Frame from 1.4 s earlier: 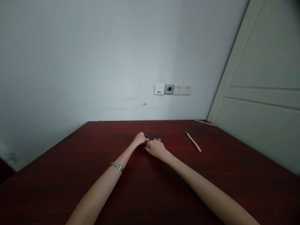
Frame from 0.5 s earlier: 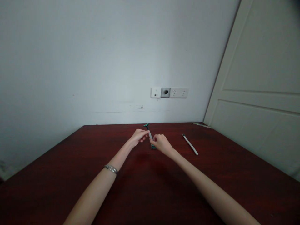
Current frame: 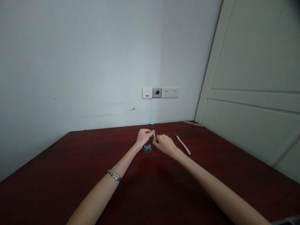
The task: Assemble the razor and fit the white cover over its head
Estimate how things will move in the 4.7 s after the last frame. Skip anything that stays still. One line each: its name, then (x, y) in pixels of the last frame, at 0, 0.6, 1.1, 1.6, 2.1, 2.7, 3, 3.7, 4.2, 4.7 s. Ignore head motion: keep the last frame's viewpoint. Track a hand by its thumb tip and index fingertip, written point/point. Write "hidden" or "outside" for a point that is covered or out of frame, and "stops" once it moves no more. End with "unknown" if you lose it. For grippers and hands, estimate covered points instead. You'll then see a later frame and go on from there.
silver and black razor handle: (154, 133) (191, 138) (186, 140) stops
clear blade cartridge case: (148, 149) (148, 149) (148, 149) (148, 149) (148, 149) (148, 148) (154, 150) (160, 151) (172, 143) (191, 138)
green and black razor head: (152, 124) (187, 131) (183, 134) (181, 133) stops
left hand: (155, 131)/(154, 135) (149, 143)/(147, 139) (146, 155)/(147, 144) (145, 155)/(145, 145) (147, 155)/(146, 148) (148, 152)/(146, 148) (153, 155)/(151, 148) (160, 157)/(158, 149) (159, 151)/(157, 144) (147, 145)/(146, 143)
right hand: (155, 141)/(158, 142) (191, 142)/(195, 146) (187, 143)/(191, 148) (186, 143)/(191, 147) (185, 142)/(191, 146) (174, 145)/(178, 148) (164, 155)/(161, 144) (164, 157)/(162, 149) (177, 148)/(173, 141) (195, 142)/(191, 138)

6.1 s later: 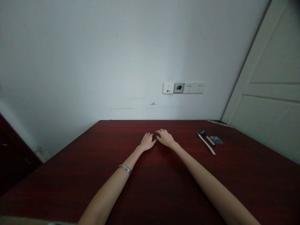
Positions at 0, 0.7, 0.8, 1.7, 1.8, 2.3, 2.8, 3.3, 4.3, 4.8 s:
long white stick: (206, 144) (206, 144) (206, 144) (206, 144) (206, 144) (206, 144) (211, 145) (188, 141) (151, 134) (150, 139)
left hand: (156, 140)/(153, 135) (155, 140)/(154, 136) (155, 140)/(154, 136) (155, 140)/(154, 136) (155, 139)/(154, 136) (185, 136)/(184, 137) (214, 140)/(206, 138) unknown
right hand: (158, 136)/(156, 133) (157, 139)/(155, 137) (157, 139)/(155, 137) (160, 137)/(156, 135) (166, 134)/(163, 132) (214, 131)/(210, 130) (219, 137)/(217, 137) (217, 137)/(216, 137) (207, 139)/(212, 140) (209, 140)/(211, 140)

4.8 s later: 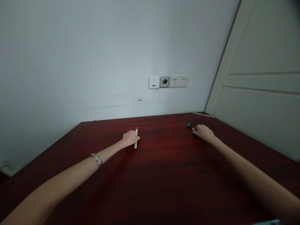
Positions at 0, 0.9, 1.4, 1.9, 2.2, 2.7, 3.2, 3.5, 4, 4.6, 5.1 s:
silver and black razor handle: (193, 129) (154, 131) (149, 135) stops
clear blade cartridge case: (201, 131) (201, 131) (201, 131) (201, 131) (201, 131) (201, 131) (200, 130) (200, 130) (196, 129) (161, 133) (157, 135)
green and black razor head: (188, 125) (151, 126) (147, 128) (145, 130) stops
left hand: (138, 137)/(135, 139) (139, 139)/(136, 140) (140, 140)/(136, 139) (140, 140)/(136, 140) (140, 140)/(136, 140) (132, 130)/(128, 133) (128, 131)/(126, 134) stops
right hand: (194, 132)/(196, 132) (155, 134)/(156, 134) (147, 137)/(149, 136) (145, 137)/(148, 137) (153, 131)/(157, 134) (196, 128)/(204, 123) (199, 132)/(205, 127) (199, 132)/(204, 127) (195, 131)/(200, 126) (161, 136)/(164, 130) (155, 137)/(159, 132)

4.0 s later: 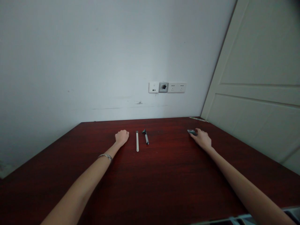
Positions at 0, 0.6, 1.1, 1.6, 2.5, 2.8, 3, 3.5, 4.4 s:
clear blade cartridge case: (192, 132) (159, 135) (155, 136) (155, 136) stops
right hand: (191, 133)/(195, 130) (159, 137)/(162, 132) (154, 138)/(158, 134) (152, 138)/(157, 134) (153, 138)/(155, 133) (161, 132)/(160, 130) (165, 132)/(164, 130) (167, 135)/(165, 132) (152, 132)/(152, 132)

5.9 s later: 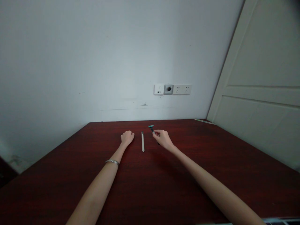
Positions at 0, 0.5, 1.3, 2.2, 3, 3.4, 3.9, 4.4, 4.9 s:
silver and black razor handle: (153, 132) (154, 135) (159, 135) (161, 131) (160, 133) (161, 138) (161, 141) stops
green and black razor head: (151, 126) (151, 130) (158, 125) (162, 122) (161, 124) (161, 127) (157, 129) (158, 130) (157, 132)
left hand: (133, 134)/(132, 136) (133, 134)/(132, 136) (133, 134)/(132, 136) (158, 142)/(157, 141) (160, 142)/(160, 144) (156, 142)/(153, 146) (144, 124)/(150, 129) (153, 124)/(162, 127) (154, 127)/(162, 129)
right hand: (154, 133)/(153, 136) (153, 137)/(152, 137) (155, 134)/(158, 132) (157, 130)/(158, 129) (160, 126)/(156, 129) (160, 128)/(157, 131) (158, 129)/(156, 134) stops

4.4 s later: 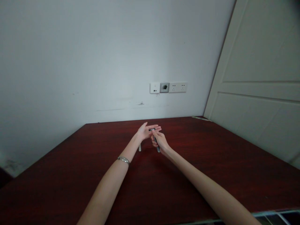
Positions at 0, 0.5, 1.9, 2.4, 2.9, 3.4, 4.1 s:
silver and black razor handle: (156, 141) (155, 142) (159, 138) (159, 137) (158, 137) (154, 128) (148, 128)
green and black razor head: (152, 129) (152, 131) (146, 133) (145, 135) (144, 138) stops
left hand: (148, 123)/(157, 126) (149, 126)/(158, 128) (145, 126)/(150, 127) (145, 128)/(149, 131) (145, 127)/(148, 130) (142, 124)/(144, 126) (151, 132)/(152, 132)
right hand: (151, 130)/(152, 135) (151, 130)/(151, 135) (156, 125)/(154, 130) (156, 126)/(153, 130) (155, 126)/(152, 129) (151, 120)/(149, 121) (147, 123)/(147, 122)

